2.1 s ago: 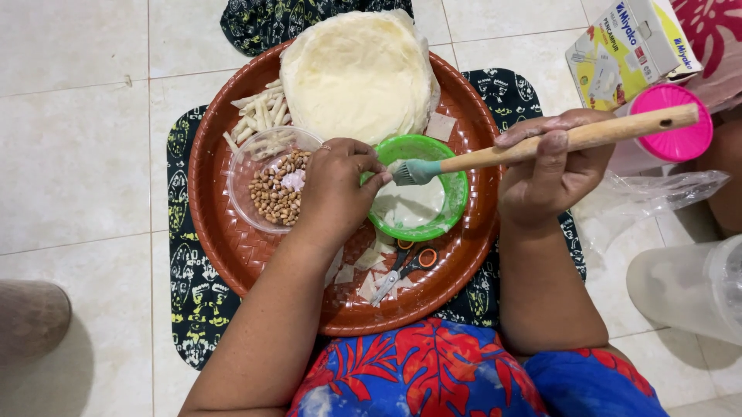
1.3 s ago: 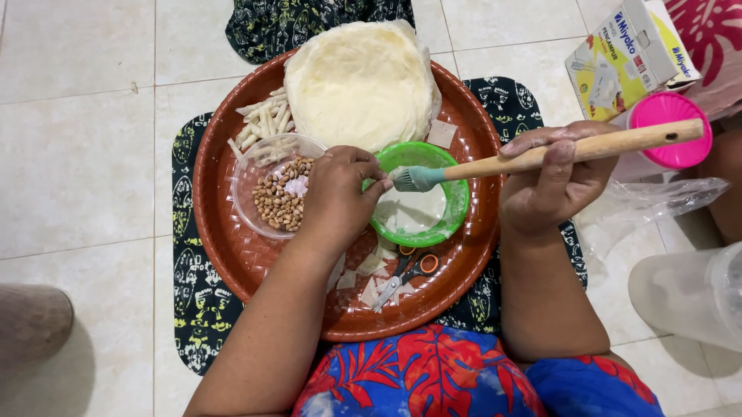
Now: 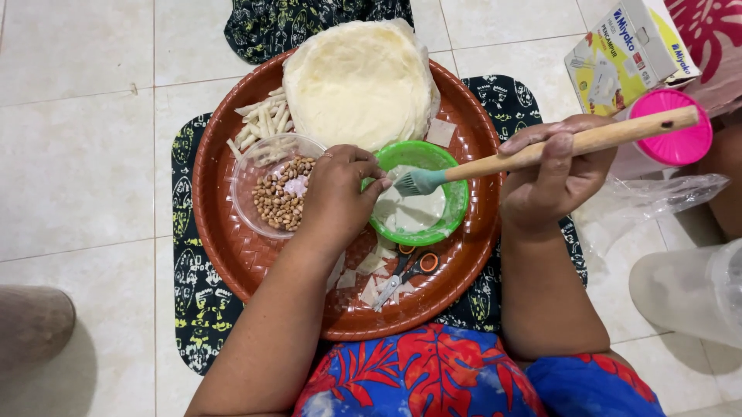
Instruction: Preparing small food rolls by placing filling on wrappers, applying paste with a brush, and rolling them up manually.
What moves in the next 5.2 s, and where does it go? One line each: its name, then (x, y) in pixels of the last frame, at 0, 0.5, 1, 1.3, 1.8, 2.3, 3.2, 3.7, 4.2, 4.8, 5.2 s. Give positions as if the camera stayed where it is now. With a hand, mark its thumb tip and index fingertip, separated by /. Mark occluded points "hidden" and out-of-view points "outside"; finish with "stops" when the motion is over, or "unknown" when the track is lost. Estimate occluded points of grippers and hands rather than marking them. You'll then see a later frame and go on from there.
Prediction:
teal silicone brush with wooden handle: (545, 152) (529, 152) (546, 147) (506, 129) (462, 141) (453, 148) stops
left hand: (385, 185)/(380, 179) (387, 180)/(381, 178) (385, 190)/(381, 185) (387, 182)/(383, 178) (388, 174)/(385, 172) stops
right hand: (564, 135)/(572, 130) (550, 133)/(547, 134) (572, 130)/(568, 127) (521, 97)/(520, 94) (464, 111)/(483, 83) (451, 128)/(443, 112) (413, 154)/(404, 148) (414, 155)/(404, 151) (407, 166)/(400, 157) (405, 170)/(405, 163) (403, 172)/(404, 167)

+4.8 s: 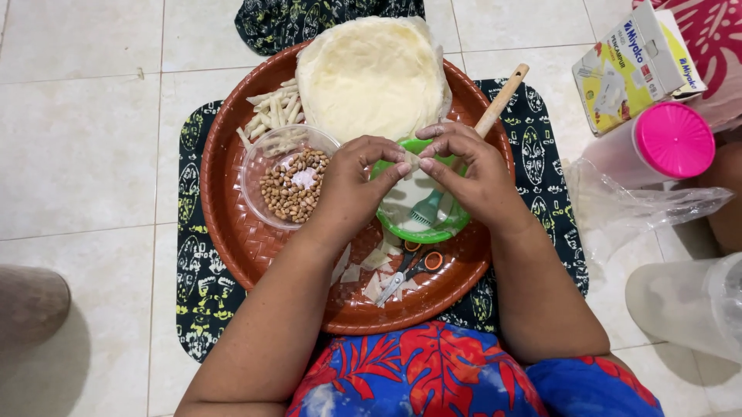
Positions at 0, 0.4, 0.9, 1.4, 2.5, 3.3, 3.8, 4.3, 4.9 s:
small wrapper roll: (412, 161) (411, 160) (412, 162) (407, 161) (413, 160) (313, 119) (256, 96) hidden hidden
left hand: (406, 170)/(402, 167) (408, 169)/(400, 165) (418, 172)/(404, 164) (418, 169)/(402, 155) (419, 165)/(404, 164) (391, 167)/(388, 153) (266, 107)/(255, 85) (278, 82)/(281, 77) (319, 86)/(321, 55)
right hand: (420, 165)/(419, 157) (418, 166)/(419, 162) (418, 164)/(418, 161) (422, 170)/(409, 161) (424, 163)/(412, 155) (436, 151)/(431, 138) (440, 159)/(435, 141) (456, 140)/(456, 119) (441, 153)/(436, 136)

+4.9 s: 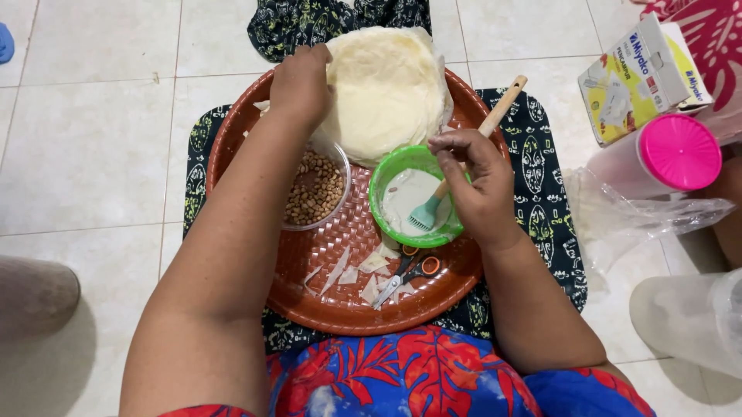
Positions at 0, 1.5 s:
thin round wrapper sheet: (376, 94) (380, 115)
left hand: (323, 89)/(325, 59) (370, 50)/(377, 42)
right hand: (440, 159)/(436, 142) (457, 154)/(461, 106)

